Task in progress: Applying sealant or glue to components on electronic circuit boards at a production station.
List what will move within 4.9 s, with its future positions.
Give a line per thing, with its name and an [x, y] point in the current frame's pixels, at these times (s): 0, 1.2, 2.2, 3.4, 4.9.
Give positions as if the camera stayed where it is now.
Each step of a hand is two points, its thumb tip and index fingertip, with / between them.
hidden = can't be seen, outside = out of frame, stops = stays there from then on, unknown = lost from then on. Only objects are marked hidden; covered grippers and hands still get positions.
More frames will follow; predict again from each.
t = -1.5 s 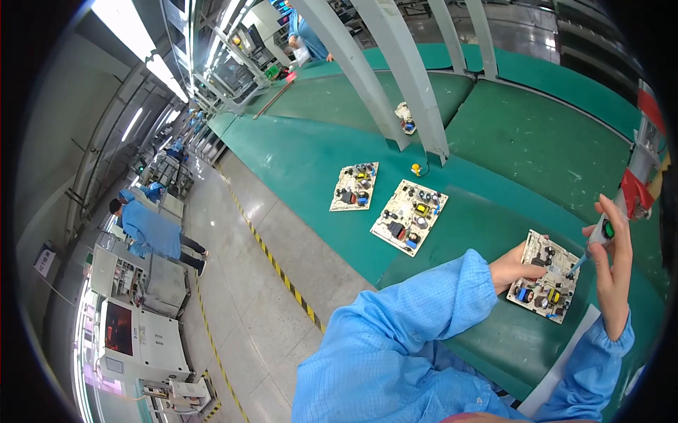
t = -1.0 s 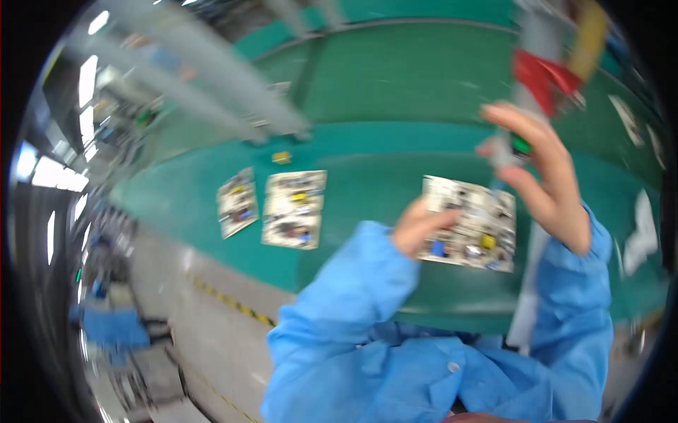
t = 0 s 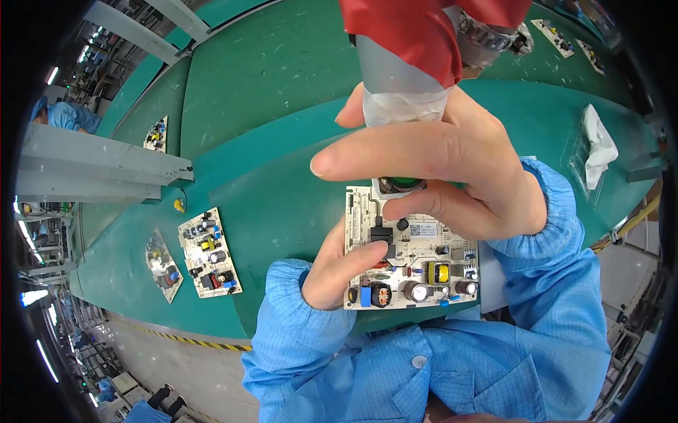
cream circuit board with components: [412, 250] [374, 220] [364, 218] [363, 212] [354, 197]
glue dispenser with green button and red tape: [403, 80] [389, 97] [386, 98] [384, 100] [394, 59]
left hand: [386, 245]/[395, 199] [373, 235]/[375, 184] [363, 242]/[356, 185] [331, 224]/[340, 176] [328, 205]/[328, 170]
right hand: [391, 223]/[341, 159] [378, 242]/[330, 176] [382, 249]/[328, 183] [384, 251]/[322, 197] [391, 202]/[341, 128]

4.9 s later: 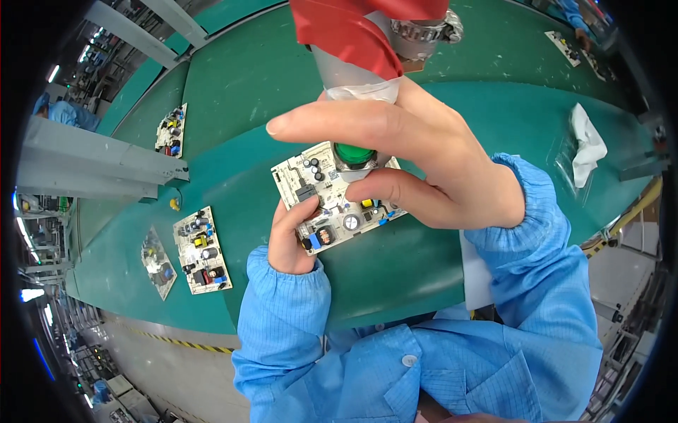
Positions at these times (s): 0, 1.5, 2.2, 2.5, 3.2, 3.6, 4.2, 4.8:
cream circuit board with components: [339, 194] [328, 199] [325, 202] [320, 192] [351, 205] [340, 200] [323, 170] [312, 149]
glue dispenser with green button and red tape: [356, 66] [353, 84] [359, 75] [358, 65] [357, 69] [358, 59] [363, 56] [379, 32]
left hand: [314, 200]/[315, 168] [280, 199]/[291, 176] [265, 195]/[284, 176] [271, 195]/[285, 174] [315, 218]/[318, 177] [312, 212]/[313, 177] unknown
right hand: [359, 188]/[310, 124] [353, 209]/[303, 153] [359, 195]/[306, 148] [354, 191]/[304, 113] [356, 188]/[304, 130] [359, 173]/[307, 101] [364, 166]/[313, 117] [382, 170]/[331, 65]

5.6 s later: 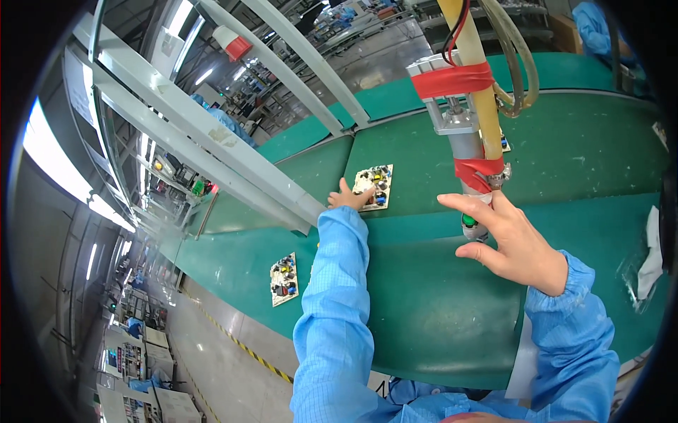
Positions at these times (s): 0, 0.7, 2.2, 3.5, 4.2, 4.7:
cream circuit board with components: [372, 187] [441, 159] [453, 320] [441, 286] [433, 282] [429, 282]
glue dispenser with green button and red tape: [476, 174] [445, 171] [444, 211] stops
left hand: [374, 190]/[342, 177] [423, 195]/[422, 180] [437, 307]/[459, 288] [439, 299]/[451, 269] [434, 300]/[444, 264] [427, 301]/[437, 265]
right hand: [467, 252]/[448, 199] [445, 258]/[433, 204] [431, 280]/[408, 243] [430, 282]/[411, 239] [428, 281]/[408, 238] [427, 284]/[410, 247]

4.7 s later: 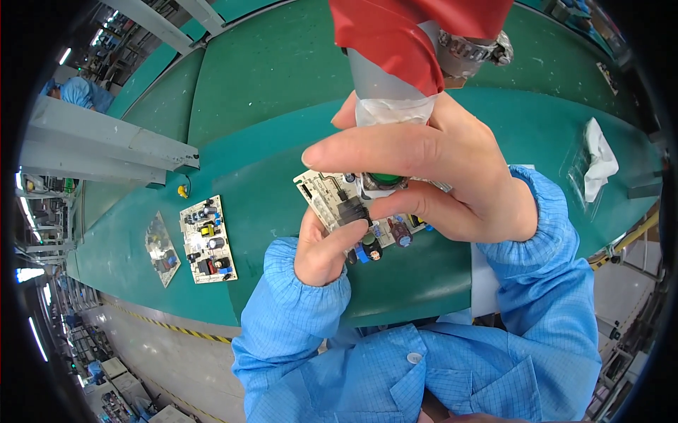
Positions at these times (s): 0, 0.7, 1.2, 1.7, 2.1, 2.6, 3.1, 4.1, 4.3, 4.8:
cream circuit board with components: [362, 204] [356, 194] [366, 188] [371, 186] [356, 181] [360, 176] [346, 175] [356, 185] [356, 182] [372, 171]
glue dispenser with green button and red tape: [394, 80] [397, 78] [391, 85] [392, 86] [396, 65] [397, 63] [403, 45] [400, 52] stops
left hand: [361, 229]/[359, 173] [338, 204]/[343, 161] [335, 210]/[342, 161] [334, 206]/[343, 163] [327, 194]/[333, 160] [321, 191]/[335, 159] [306, 188]/[309, 159] [294, 180]/[312, 165] [289, 182]/[308, 162] [317, 194]/[319, 159]
right hand: [379, 214]/[336, 152] [380, 210]/[334, 143] [380, 228]/[325, 164] [380, 219]/[328, 144] [380, 191]/[346, 117] [379, 194]/[339, 116] [389, 164]/[346, 100] [391, 173]/[346, 115] [389, 171]/[345, 107] [387, 174]/[343, 101]

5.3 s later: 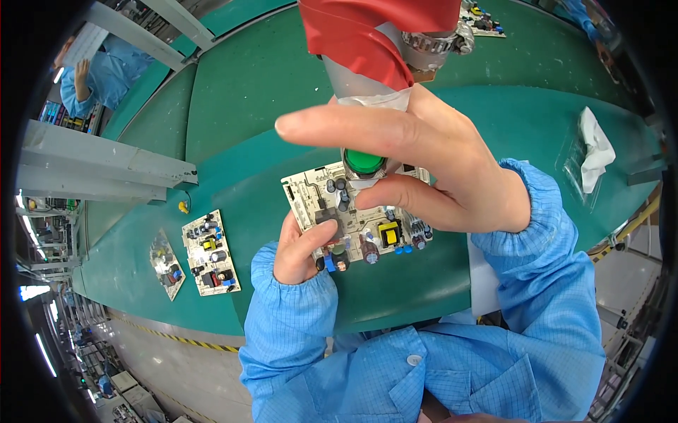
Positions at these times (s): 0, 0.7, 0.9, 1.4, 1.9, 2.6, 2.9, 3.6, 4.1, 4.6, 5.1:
cream circuit board with components: [357, 211] [352, 214] [347, 216] [337, 195] [301, 29] stops
cream circuit board with components: [210, 254] [210, 254] [210, 254] [210, 254] [210, 254] [198, 275] [162, 320] [173, 289] [177, 371] [307, 238] [316, 234]
glue dispenser with green button and red tape: [367, 76] [375, 66] [374, 66] [376, 33] [372, 37] [380, 27] [381, 37] [380, 35] [380, 35] [333, 53] [297, 109]
left hand: [331, 226]/[335, 182] [316, 220]/[321, 190] [314, 220]/[319, 190] [302, 188]/[307, 170] [311, 75]/[288, 66] [225, 254]/[189, 249] [236, 254]/[185, 249] [212, 243]/[205, 235] [233, 224]/[229, 191] [351, 197]/[351, 169] unknown
right hand: [361, 196]/[311, 135] [377, 173]/[327, 129] [374, 174]/[323, 132] [376, 164]/[329, 63] [364, 158]/[323, 69] [382, 123]/[335, 56] [382, 132]/[327, 69] [375, 123]/[332, 65] [373, 123]/[329, 68] [331, 152]/[303, 82] [304, 198]/[266, 160]

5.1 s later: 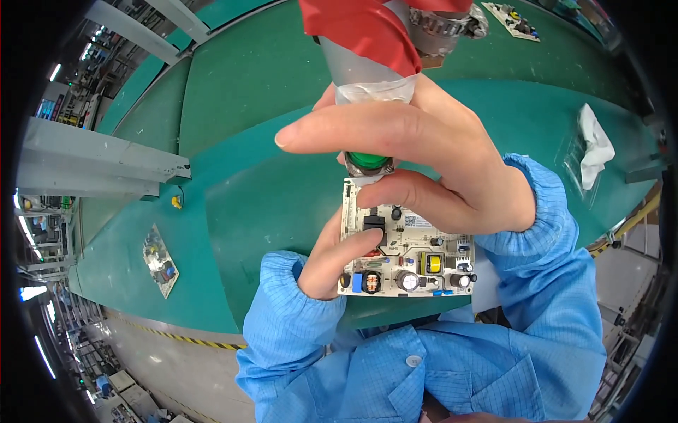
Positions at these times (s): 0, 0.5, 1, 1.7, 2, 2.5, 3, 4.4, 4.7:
cream circuit board with components: [397, 220] [400, 239] [397, 236] [364, 209] [362, 214] [352, 204] [352, 204] [344, 192] [341, 195]
glue dispenser with green button and red tape: [371, 63] [380, 64] [377, 78] [366, 85] [368, 91] [368, 71] [369, 71] [373, 62] [377, 57]
right hand: [364, 194]/[318, 133] [370, 207]/[325, 136] [370, 219]/[318, 156] [354, 230]/[301, 158] [366, 244]/[308, 164] [364, 217]/[314, 144] [364, 220]/[316, 146] [363, 194]/[322, 120] [367, 188]/[326, 124]

